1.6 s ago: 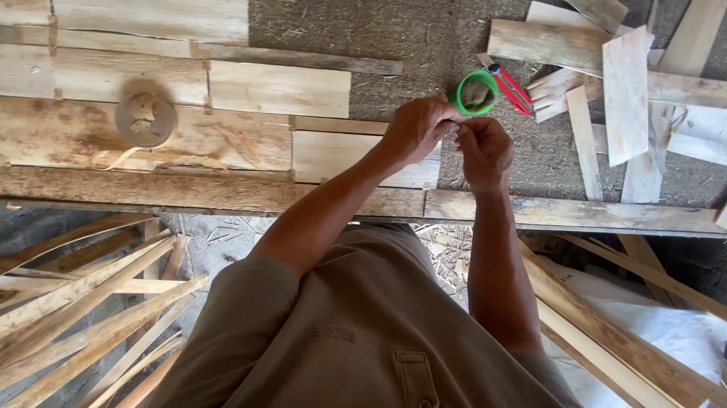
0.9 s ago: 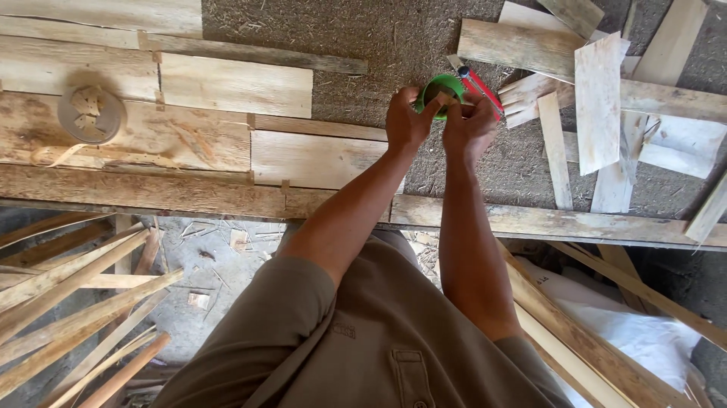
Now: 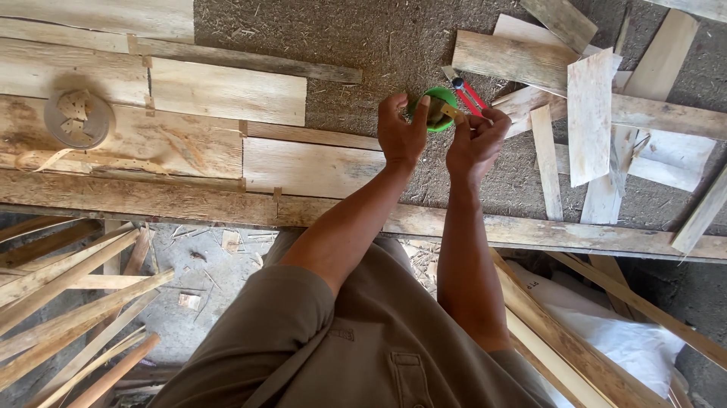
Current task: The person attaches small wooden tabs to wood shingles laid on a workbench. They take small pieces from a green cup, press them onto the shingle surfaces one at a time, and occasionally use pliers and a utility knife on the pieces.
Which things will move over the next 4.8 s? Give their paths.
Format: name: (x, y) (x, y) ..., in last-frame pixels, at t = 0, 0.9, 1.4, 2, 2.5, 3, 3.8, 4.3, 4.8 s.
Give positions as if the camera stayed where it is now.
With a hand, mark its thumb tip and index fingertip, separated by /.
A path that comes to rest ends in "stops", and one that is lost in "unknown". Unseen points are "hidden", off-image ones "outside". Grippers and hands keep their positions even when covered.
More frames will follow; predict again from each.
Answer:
small brown tape strip: (449, 110) (435, 110) (430, 114) (375, 92) (273, 54) (283, 68) (246, 5) outside outside
left hand: (428, 101)/(404, 97) (426, 102)/(423, 83) (424, 104)/(421, 86) (370, 88)/(351, 58) (244, 39)/(215, 13) outside outside outside outside
right hand: (460, 114)/(483, 110) (446, 108)/(460, 104) (445, 107)/(447, 112) (386, 90)/(389, 94) (285, 50)/(290, 56) (292, 69)/(299, 71) outside/(262, 9) outside outside

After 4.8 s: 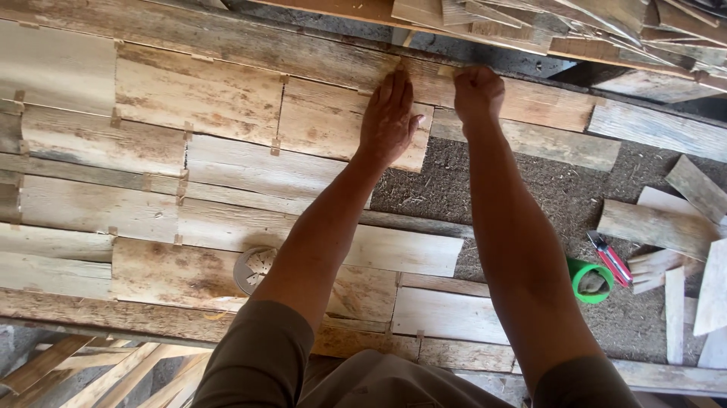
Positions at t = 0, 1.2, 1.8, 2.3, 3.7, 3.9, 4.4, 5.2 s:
left hand: (425, 117)/(407, 71) (418, 117)/(407, 70) (419, 116)/(405, 70) (418, 115)/(406, 67) (410, 114)/(409, 76) stops
right hand: (457, 76)/(455, 76) (415, 66)/(420, 80) (408, 62)/(427, 69) (411, 59)/(430, 71) (405, 65)/(430, 67) (423, 60)/(431, 71) (412, 63)/(439, 61) (410, 68)/(438, 64)

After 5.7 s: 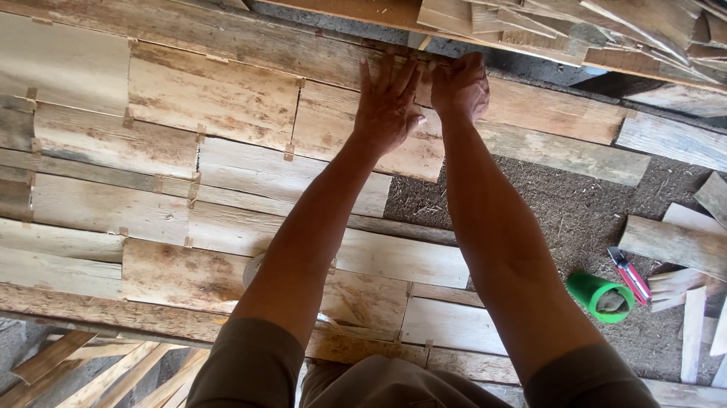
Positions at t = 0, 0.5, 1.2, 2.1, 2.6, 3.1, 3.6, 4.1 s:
left hand: (426, 117)/(420, 63) (430, 119)/(411, 56) (430, 120)/(409, 54) (354, 340)/(355, 336) (327, 384)/(308, 384) (343, 366)/(332, 363) (320, 366)/(322, 369) (260, 309)/(258, 308)
right hand: (431, 67)/(463, 61) (433, 62)/(461, 60) (446, 65)/(464, 63) (422, 294)/(423, 299) (474, 375)/(476, 370) (598, 357)/(592, 357) (528, 370)/(531, 366) (484, 365)/(486, 359)

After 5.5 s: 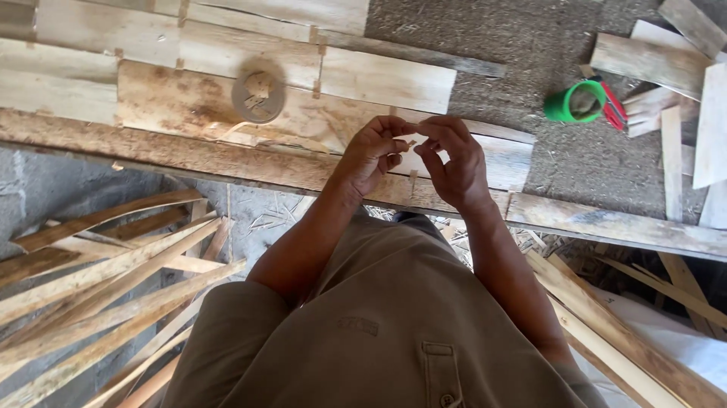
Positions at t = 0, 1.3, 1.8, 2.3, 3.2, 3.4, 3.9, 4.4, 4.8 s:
small brown tape strip: (410, 144) (589, 120) (590, 101) (588, 100) (599, 102) (595, 104) (588, 104) (581, 105) (589, 98)
left hand: (404, 143)/(402, 125) (585, 119)/(582, 119) (592, 100)/(562, 93) (589, 93)/(548, 92) (589, 99)/(584, 79) (583, 101)/(582, 82) (587, 92)/(586, 80) (585, 99)/(582, 83) (580, 97)/(562, 82)
right hand: (418, 146)/(416, 129) (590, 127)/(598, 121) (597, 106)/(619, 104) (595, 104)/(619, 100) (615, 102)/(639, 92) (618, 107)/(643, 93) (587, 97)/(595, 101) (590, 98)/(590, 101) (614, 94)/(609, 93)

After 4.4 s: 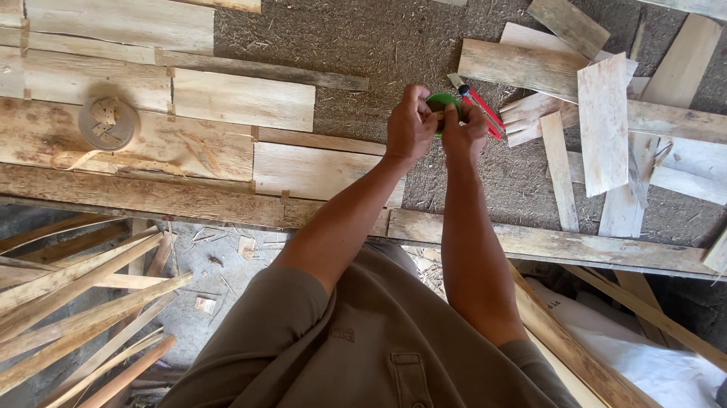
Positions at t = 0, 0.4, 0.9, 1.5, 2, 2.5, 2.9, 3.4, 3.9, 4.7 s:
small brown tape strip: (438, 114) (424, 114) (358, 127) (265, 48) outside outside outside outside outside outside
left hand: (436, 110)/(427, 94) (417, 112)/(400, 97) (354, 126)/(337, 109) (229, 79)/(210, 62) (218, 24)/outside outside outside outside outside outside
right hand: (451, 105)/(455, 108) (441, 110)/(441, 108) (370, 118)/(372, 124) (270, 39)/(278, 40) outside outside outside outside outside outside

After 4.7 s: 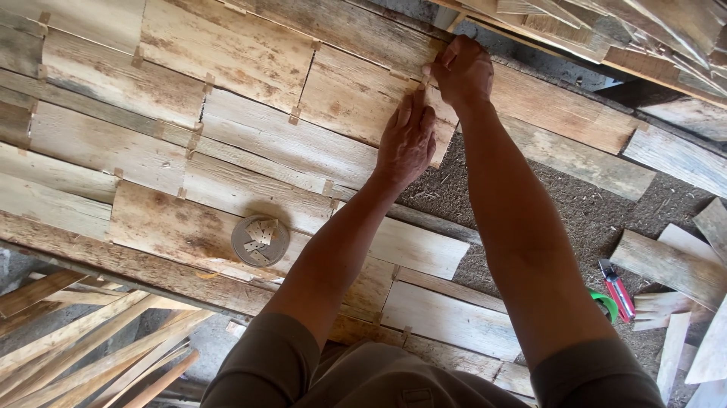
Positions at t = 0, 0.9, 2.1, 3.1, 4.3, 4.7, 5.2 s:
left hand: (432, 131)/(425, 102) (432, 134)/(427, 95) (433, 133)/(428, 98) (434, 135)/(433, 97) (435, 134)/(429, 95) (437, 136)/(431, 99) (427, 208)/(418, 181)
right hand: (423, 70)/(445, 65) (424, 70)/(443, 67) (430, 72)/(448, 62) (431, 65)/(447, 67) (429, 74)/(448, 64) (428, 74)/(446, 70) (451, 51)/(450, 53)

